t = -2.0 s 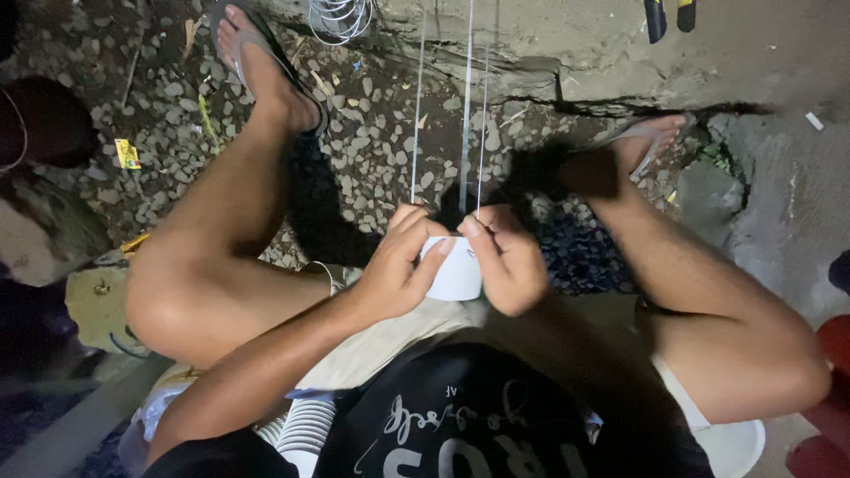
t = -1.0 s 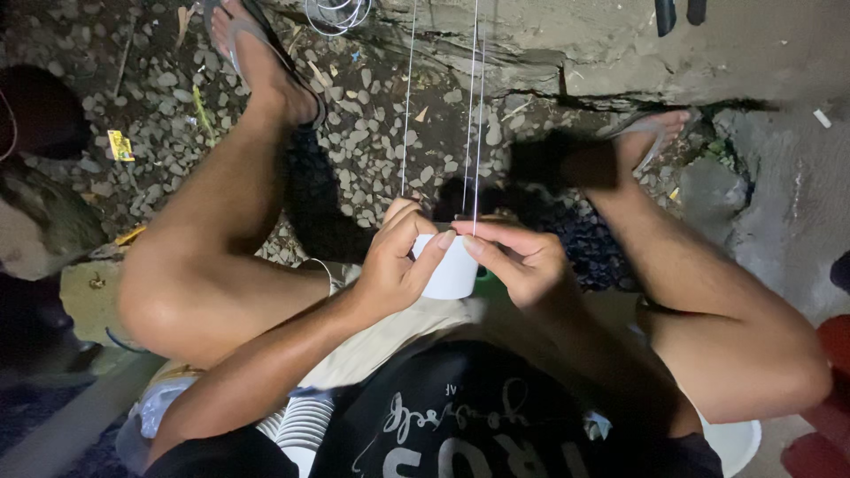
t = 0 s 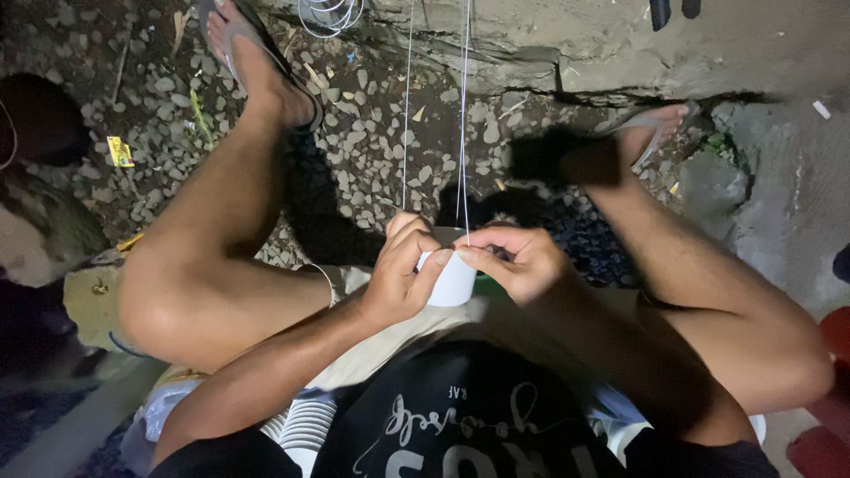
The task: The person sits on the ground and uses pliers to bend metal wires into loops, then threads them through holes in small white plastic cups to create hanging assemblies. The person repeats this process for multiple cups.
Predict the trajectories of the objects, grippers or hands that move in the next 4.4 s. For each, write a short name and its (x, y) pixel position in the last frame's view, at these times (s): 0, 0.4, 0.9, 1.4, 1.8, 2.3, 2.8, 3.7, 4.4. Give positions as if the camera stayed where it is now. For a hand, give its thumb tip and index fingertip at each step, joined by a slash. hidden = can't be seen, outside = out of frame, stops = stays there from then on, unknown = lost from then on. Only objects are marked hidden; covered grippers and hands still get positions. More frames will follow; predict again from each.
left hand: (447, 252)/(437, 257) (446, 247)/(436, 251) (454, 242)/(448, 248) (453, 244)/(448, 248) (460, 263)/(448, 249) (467, 264)/(460, 248) (470, 265)/(464, 252) (459, 265)/(453, 243) (450, 271)/(450, 240)

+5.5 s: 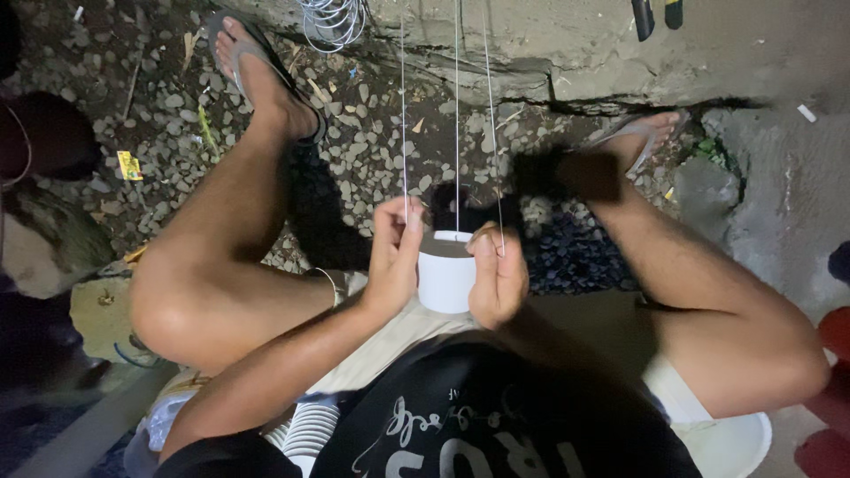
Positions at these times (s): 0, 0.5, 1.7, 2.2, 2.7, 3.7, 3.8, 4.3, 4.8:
white plastic cup with hanging wires: (448, 272) (451, 260) (442, 253) (443, 253) (445, 253) (445, 247) (445, 241) (447, 200) (468, 217)
left hand: (415, 220)/(415, 206) (461, 267)/(453, 247) (446, 232)/(426, 235) (443, 231)/(427, 237) (444, 232)/(428, 238) (460, 267)/(437, 212) (463, 267)/(431, 203) (469, 237)/(370, 174) (465, 276)/(405, 161)
right hand: (487, 239)/(477, 238) (491, 227)/(480, 217) (474, 231)/(474, 232) (473, 235)/(473, 235) (472, 235)/(473, 235) (476, 240)/(473, 230) (480, 239)/(478, 224) (440, 249)/(500, 182) (485, 252)/(508, 155)

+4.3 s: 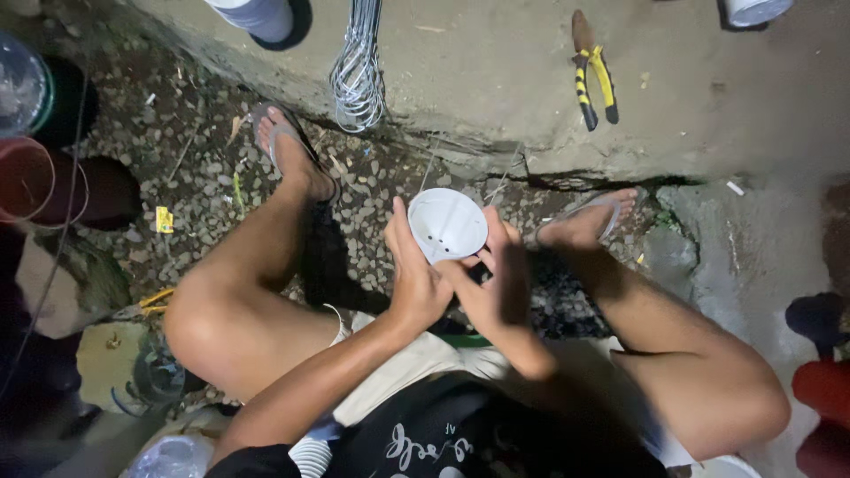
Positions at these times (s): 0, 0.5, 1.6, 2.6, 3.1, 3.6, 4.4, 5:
white plastic cup with hanging wires: (448, 226) (464, 238) (456, 249) (421, 226) (429, 232) (434, 246) (427, 262) (426, 260)
yellow and black pliers: (591, 69) (591, 69) (591, 69) (580, 59) (620, 47) (651, 96) (521, 199) (505, 208)
left hand: (465, 260)/(391, 203) (462, 283)/(419, 192) (464, 308)/(459, 211) (447, 282)/(433, 205) (449, 288)/(433, 200) (444, 313)/(441, 219) (436, 327)/(436, 222) (438, 325)/(433, 219)
right hand: (442, 264)/(487, 211) (477, 267)/(493, 195) (460, 226)/(463, 189) (556, 96)/(590, 92) (609, 67)/(604, 89) (636, 134)/(618, 137) (575, 243)/(535, 177) (540, 254)/(524, 179)

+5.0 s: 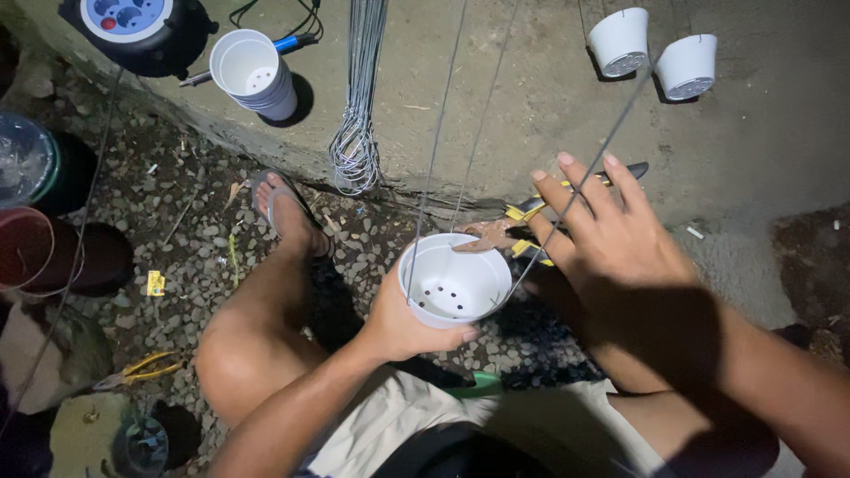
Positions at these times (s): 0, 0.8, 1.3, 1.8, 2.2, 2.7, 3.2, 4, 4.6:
yellow and black pliers: (521, 231) (523, 242) (520, 245) stops
right hand: (549, 269)/(532, 210) (552, 268)/(533, 227) (551, 272)/(534, 229) (546, 269)/(532, 232) (551, 272)/(531, 234) (555, 276)/(531, 232) (548, 268)/(532, 232) (546, 270)/(530, 239) (548, 268)/(546, 257)

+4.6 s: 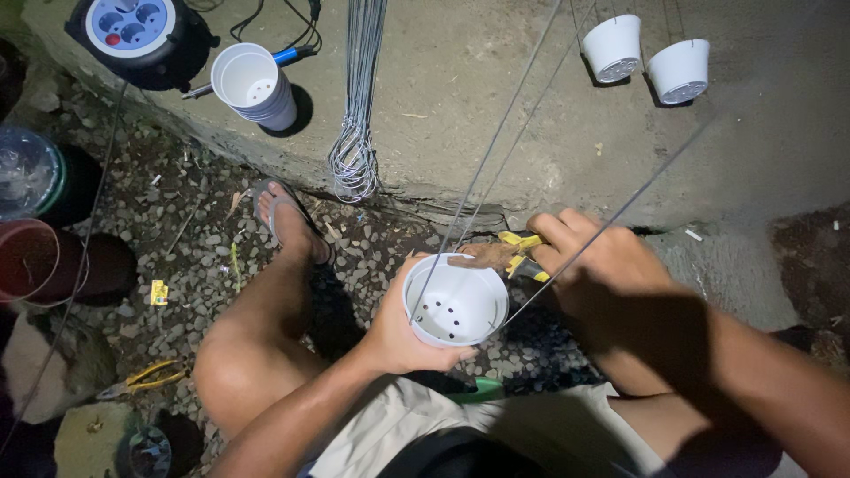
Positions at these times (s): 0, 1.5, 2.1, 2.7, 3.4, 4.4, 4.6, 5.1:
white plastic cup with hanging wires: (456, 300) (458, 298) (460, 304) (465, 310) (465, 310) (462, 272) (464, 250) (467, 238)
yellow and black pliers: (515, 254) (520, 250) (524, 252) (529, 251) (529, 258) (530, 217) (512, 187) (558, 215)
left hand: (467, 355)/(455, 262) (467, 357)/(450, 260) (463, 362)/(456, 264) (467, 366)/(460, 269) (468, 365)/(461, 272) (464, 328)/(451, 236) (463, 303)/(460, 218) (473, 296)/(425, 193)
right hand: (546, 273)/(543, 262) (563, 265)/(529, 236) (560, 272)/(547, 242) (572, 268)/(555, 241) (567, 273)/(565, 257) (524, 250)/(508, 230) (512, 215)/(478, 211) (522, 235)/(512, 217)

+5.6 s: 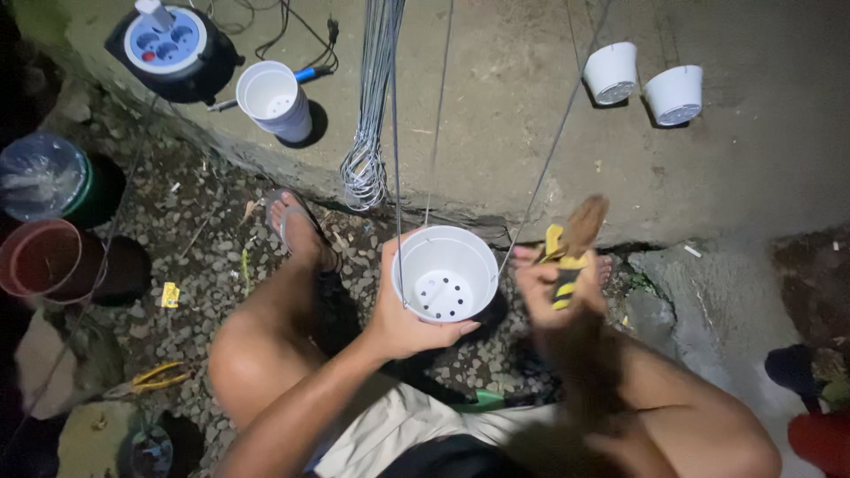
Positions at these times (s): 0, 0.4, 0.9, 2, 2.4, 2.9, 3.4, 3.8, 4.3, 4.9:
white plastic cup with hanging wires: (445, 274) (441, 280) (451, 295) (450, 293) (447, 293) (453, 297) stops
yellow and black pliers: (570, 250) (546, 229) (509, 242) (509, 237) (511, 234) (513, 232) (506, 233) (505, 233) (505, 240) (507, 241)
left hand: (469, 325)/(423, 234) (463, 330)/(431, 248) (465, 344)/(433, 253) (460, 342)/(435, 257) (461, 338)/(433, 255) (467, 346)/(438, 255) (472, 347)/(439, 258) (466, 346)/(442, 256) (461, 343)/(439, 257) (458, 344)/(442, 260)
right hand: (515, 270)/(520, 256) (568, 266)/(550, 224) (536, 267)/(528, 225) (550, 266)/(535, 223) (556, 268)/(536, 215) (548, 261)/(537, 205) (548, 264)/(526, 202) (545, 272)/(521, 206) (543, 251)/(532, 212) (549, 258)/(532, 229)

